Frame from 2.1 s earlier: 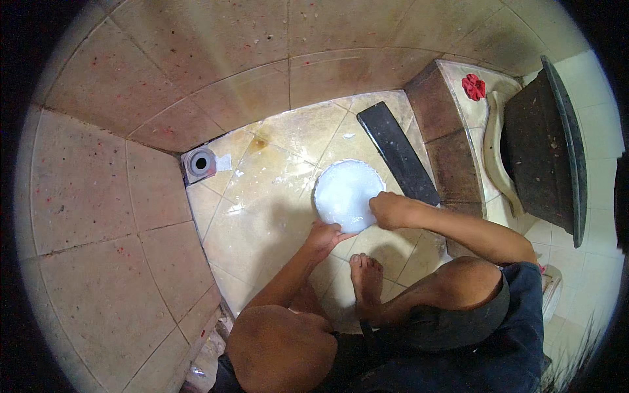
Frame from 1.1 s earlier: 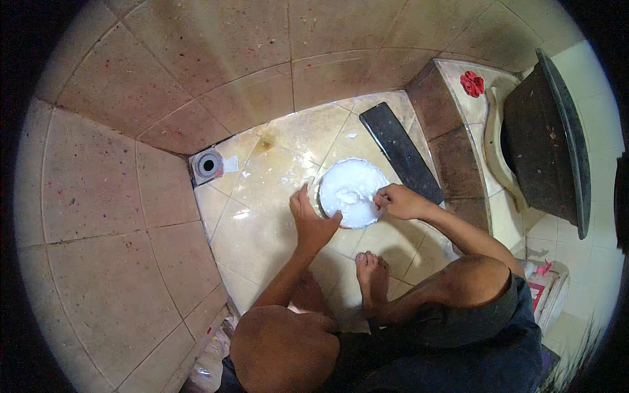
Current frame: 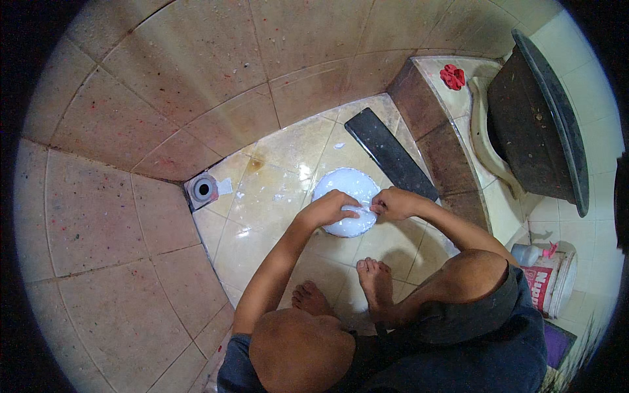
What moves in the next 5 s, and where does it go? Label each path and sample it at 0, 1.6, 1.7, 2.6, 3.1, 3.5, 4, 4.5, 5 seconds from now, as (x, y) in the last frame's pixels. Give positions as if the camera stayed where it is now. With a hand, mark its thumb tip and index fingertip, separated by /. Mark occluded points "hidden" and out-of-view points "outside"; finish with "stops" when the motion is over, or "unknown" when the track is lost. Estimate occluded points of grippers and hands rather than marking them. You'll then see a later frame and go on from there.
left hand: (355, 216)/(358, 207) (354, 197)/(349, 196) (353, 196)/(348, 196) (348, 183)/(341, 196) (359, 195)/(354, 188) (350, 192)/(345, 196) (359, 195)/(359, 191) (361, 196)/(355, 198) (355, 202)/(351, 205)

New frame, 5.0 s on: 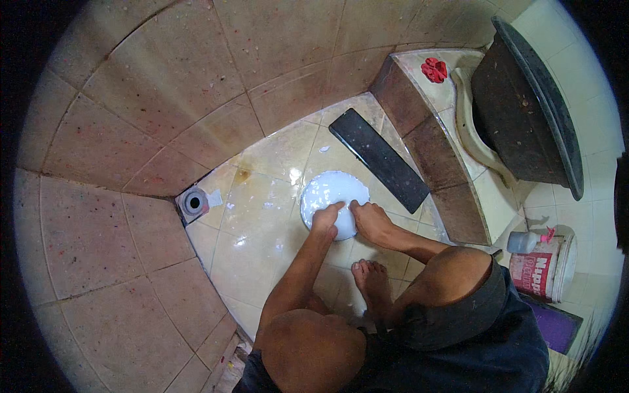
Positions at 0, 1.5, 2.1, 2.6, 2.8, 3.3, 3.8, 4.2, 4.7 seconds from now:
left hand: (343, 203)/(340, 206) (346, 202)/(348, 196) (344, 200)/(345, 195) (346, 197)/(347, 197) (341, 198)/(342, 198) (344, 196)/(346, 197) (347, 200)/(347, 196) (341, 206)/(339, 203) (335, 201)/(329, 199)
right hand: (358, 218)/(359, 211) (355, 198)/(359, 208) (356, 201)/(365, 213) (355, 201)/(361, 212) (350, 203)/(356, 214) (353, 201)/(360, 211) (355, 201)/(363, 212) (349, 205)/(354, 223) (358, 208)/(364, 228)

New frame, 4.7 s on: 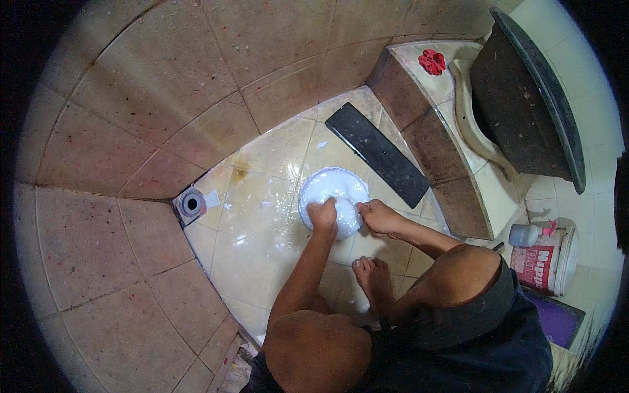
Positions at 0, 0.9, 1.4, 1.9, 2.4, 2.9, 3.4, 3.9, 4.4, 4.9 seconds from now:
paint-stained bowl: (334, 202) (334, 202) (334, 202) (334, 202) (334, 202) (332, 201) (317, 203) (220, 214) (202, 211) (200, 209)
metal spoon: (356, 203) (361, 200) (362, 195) (354, 205) (346, 215) (353, 187) (341, 185) (306, 158) (306, 167) (319, 164)
left hand: (333, 197)/(327, 195) (333, 189)/(328, 187) (329, 202)/(326, 193) (339, 221)/(334, 219) (324, 214)/(328, 205) (310, 216)/(302, 205) (300, 222)/(296, 205) (229, 234)/(228, 227) (205, 227)/(208, 224) (194, 222)/(205, 216)
right hand: (357, 203)/(363, 223) (364, 203)/(372, 220) (369, 199)/(373, 200) (377, 207)/(379, 204) (348, 216)/(358, 222) (367, 188)/(373, 189) (355, 184)/(364, 185) (322, 161)/(330, 166) (319, 165)/(328, 171) (330, 163)/(339, 170)

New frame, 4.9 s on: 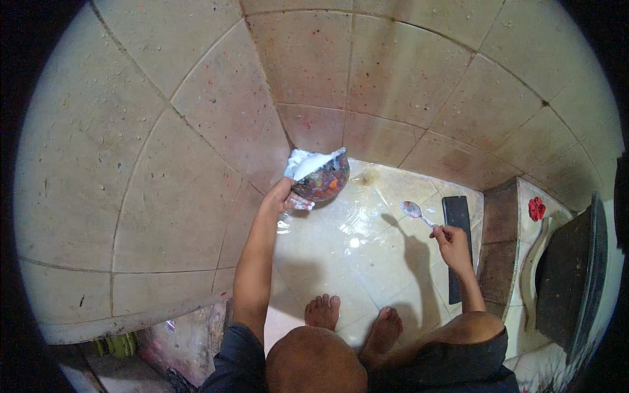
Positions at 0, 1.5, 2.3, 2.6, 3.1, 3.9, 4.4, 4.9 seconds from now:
paint-stained bowl: (320, 177) (360, 221) (345, 181) (341, 171) (339, 156) (345, 175) (324, 207) (333, 203)
metal spoon: (428, 222) (351, 244) (324, 198) (329, 198) (324, 181) (340, 192) (332, 191) (443, 199)
left hand: (298, 181)/(309, 185) (350, 240)/(340, 223) (335, 211)/(328, 193) (340, 199)/(316, 185) (340, 177)/(311, 168) (336, 194)/(311, 199) (312, 210)/(312, 219) (293, 182)/(302, 201)
right hand: (436, 227)/(435, 237) (345, 249)/(349, 263) outside outside outside (398, 158)/(393, 186) (348, 174)/(352, 176) (460, 212)/(457, 231)

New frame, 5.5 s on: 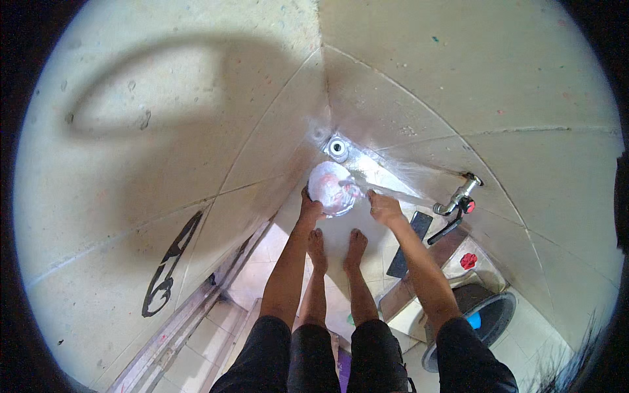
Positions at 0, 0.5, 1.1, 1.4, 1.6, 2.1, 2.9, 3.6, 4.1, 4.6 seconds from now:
paint-stained bowl: (332, 189) (325, 185) (333, 178) (339, 176) (338, 173) (338, 174) (337, 184) (342, 177) (337, 179) (332, 188)
metal spoon: (361, 188) (350, 180) (346, 198) (356, 184) (354, 190) (339, 202) hidden hidden (334, 204) (347, 201)
left hand: (319, 202)/(309, 186) (318, 199)/(302, 178) (318, 188)/(311, 181) (322, 185)/(316, 178) (320, 186)/(312, 179) (322, 187)/(317, 180) (323, 195)/(317, 190) (317, 189)/(311, 181) (322, 188)/(321, 184) (314, 196)/(313, 191)
right hand: (372, 204)/(370, 194) (359, 196)/(359, 190) (350, 207)/(349, 205) (359, 195)/(357, 190) (348, 203)/(349, 199) (337, 206)/(335, 210) (342, 200)/(344, 197) (338, 199)/(339, 195) (333, 199)/(333, 209) (340, 195)/(343, 200)

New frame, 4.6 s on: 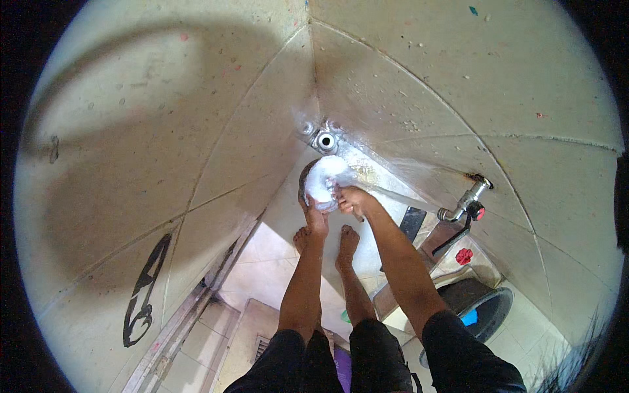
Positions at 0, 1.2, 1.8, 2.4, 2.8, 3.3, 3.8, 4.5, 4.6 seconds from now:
paint-stained bowl: (325, 184) (323, 197) (314, 174) (329, 164) (326, 169) (322, 170) (322, 170) (317, 176) (321, 172)
metal spoon: (341, 197) (350, 210) (341, 201) (338, 183) (327, 194) (322, 196) hidden hidden hidden
left hand: (306, 193)/(305, 187) (318, 180)/(300, 189) (309, 191)/(310, 185) (313, 177)/(318, 171) (311, 183)/(318, 180) (309, 186)/(316, 181) (308, 188)/(315, 183) (313, 212)/(298, 214) (316, 211)/(299, 213)
right hand: (334, 192)/(337, 197) (339, 203)/(335, 206) (332, 190)/(332, 188) (337, 185)/(340, 185) (332, 195)/(333, 198) (321, 198)/(322, 194) (322, 202)/(323, 196) (320, 209)/(324, 213) (324, 203)/(329, 208)

